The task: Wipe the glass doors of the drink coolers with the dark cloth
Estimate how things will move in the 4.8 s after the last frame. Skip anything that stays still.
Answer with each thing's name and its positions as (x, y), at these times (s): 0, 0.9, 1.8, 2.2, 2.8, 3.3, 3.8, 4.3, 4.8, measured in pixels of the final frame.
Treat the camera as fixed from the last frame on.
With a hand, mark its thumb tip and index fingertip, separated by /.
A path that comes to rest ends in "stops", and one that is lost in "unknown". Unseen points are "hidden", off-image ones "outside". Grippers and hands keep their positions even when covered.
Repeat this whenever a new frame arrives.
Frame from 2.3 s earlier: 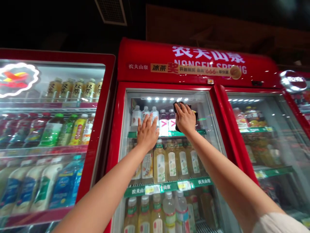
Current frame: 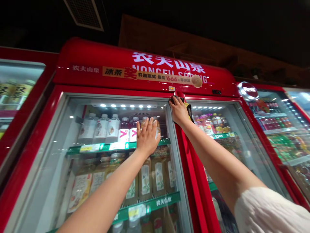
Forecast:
dark cleaning cloth: (182, 110) (180, 120) (148, 132) (126, 136) (102, 128) (80, 130) (68, 137) (59, 165) (51, 204)
left hand: (159, 133)/(157, 121) (153, 134)/(153, 123) (108, 149)/(108, 134) (86, 156)/(88, 138) (64, 168)/(66, 147) (51, 176)/(53, 156) (41, 191)/(44, 168) (28, 219)/(2, 194) outside/(6, 219)
right hand: (173, 109)/(169, 102) (167, 117)/(161, 110) (134, 130)/(128, 122) (113, 135)/(108, 126) (88, 126)/(85, 116) (68, 131)/(52, 126) (50, 141)/(36, 137) (32, 176)/(30, 169) (14, 228)/(7, 222)

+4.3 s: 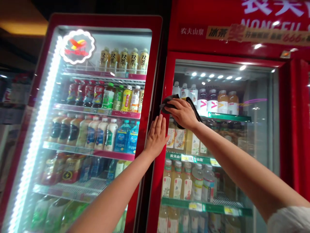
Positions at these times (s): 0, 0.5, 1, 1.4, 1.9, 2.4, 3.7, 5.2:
dark cleaning cloth: (182, 110) (182, 131) (181, 164) (181, 185) (192, 143) (202, 162) (243, 146) (257, 175)
left hand: (168, 135)/(164, 118) (160, 147)/(163, 131) (157, 183)/(161, 167) (158, 209)/(160, 189) (175, 160)/(178, 144) (185, 185)/(187, 168) (218, 169)/(224, 153) (236, 190)/(238, 171)
right hand: (170, 113)/(164, 109) (169, 137)/(162, 133) (169, 174)/(161, 169) (169, 198)/(160, 192) (185, 150)/(177, 144) (194, 172)/(185, 166) (234, 152)/(229, 140) (248, 182)/(241, 168)

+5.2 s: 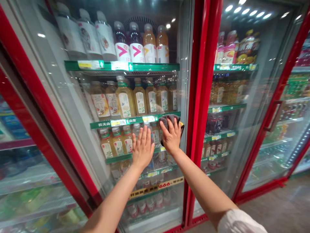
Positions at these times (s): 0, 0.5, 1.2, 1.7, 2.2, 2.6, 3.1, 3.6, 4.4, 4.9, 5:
dark cleaning cloth: (171, 127) (164, 131) (196, 132) (196, 131) (195, 111) (197, 88) (200, 62) (212, 30) outside outside outside
left hand: (153, 143)/(149, 130) (147, 151)/(141, 138) (165, 147)/(164, 134) (182, 142)/(183, 128) (182, 139)/(183, 127) (185, 129)/(188, 117) (193, 113)/(197, 101) (197, 97)/(204, 81) (204, 72)/(207, 54) (205, 71)/(208, 54) (204, 72)/(209, 52)
right hand: (165, 133)/(160, 125) (159, 139)/(152, 131) (190, 138)/(183, 133) (192, 135)/(184, 131) (193, 115)/(185, 109) (195, 94)/(186, 86) (196, 71)/(186, 65) (208, 38)/(201, 23) outside outside outside

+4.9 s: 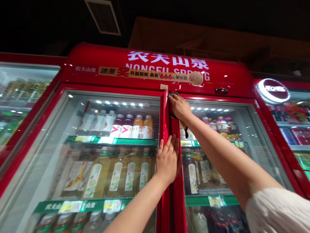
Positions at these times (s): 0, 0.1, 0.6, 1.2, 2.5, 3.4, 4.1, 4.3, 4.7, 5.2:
dark cleaning cloth: (175, 106) (175, 102) (178, 114) (184, 144) outside hidden hidden hidden hidden outside
red-framed glass cooler door: (230, 181) (230, 181) (230, 181) (230, 181) (230, 181) outside hidden hidden hidden hidden
left hand: (179, 154)/(178, 140) (179, 154)/(179, 139) (180, 155)/(178, 138) (180, 180)/(173, 157) outside outside unknown
right hand: (173, 102)/(168, 95) (173, 99)/(168, 92) (176, 113)/(169, 107) (182, 147)/(171, 141) outside outside unknown

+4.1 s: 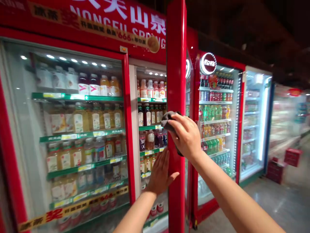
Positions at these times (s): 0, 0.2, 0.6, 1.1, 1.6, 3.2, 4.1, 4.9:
dark cleaning cloth: (173, 126) (184, 118) (194, 93) (198, 20) (213, 98) (265, 63) (252, 64) (271, 79)
red-framed glass cooler door: (182, 152) (185, 152) (189, 142) (189, 138) (202, 146) (223, 128) (219, 119) (217, 117)
left hand: (176, 171)/(169, 152) (187, 174)/(179, 153) (190, 173)/(186, 152) (186, 166)/(188, 154) (212, 174)/(207, 154) (242, 118)/(249, 107) (223, 101)/(225, 92) (226, 101)/(228, 92)
right hand: (173, 131)/(168, 122) (178, 115)/(173, 111) (191, 96)/(181, 83) (192, 18)/(184, 4) (211, 104)/(201, 92) (246, 69)/(245, 61) (244, 59)/(242, 51) (260, 82)/(264, 69)

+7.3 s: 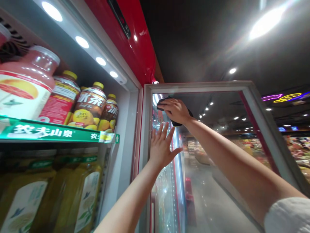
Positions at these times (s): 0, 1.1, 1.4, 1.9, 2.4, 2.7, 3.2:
dark cleaning cloth: (175, 113) (183, 114) (195, 118) (221, 103) (238, 101) (236, 113) (245, 126)
red-framed glass cooler door: (211, 181) (214, 190) (212, 193) (202, 182) (195, 176) (192, 165) (202, 166)
left hand: (180, 149)/(174, 128) (177, 149)/(168, 127) (180, 142)/(172, 119) (201, 132)/(194, 113) (221, 139)/(217, 118) (226, 136)/(223, 119) (232, 139)/(226, 124)
right hand: (164, 107)/(157, 104) (174, 111)/(165, 106) (186, 113)/(178, 105) (217, 103)/(207, 94) (232, 100)/(227, 89) (234, 106)/(228, 96) (241, 124)/(233, 113)

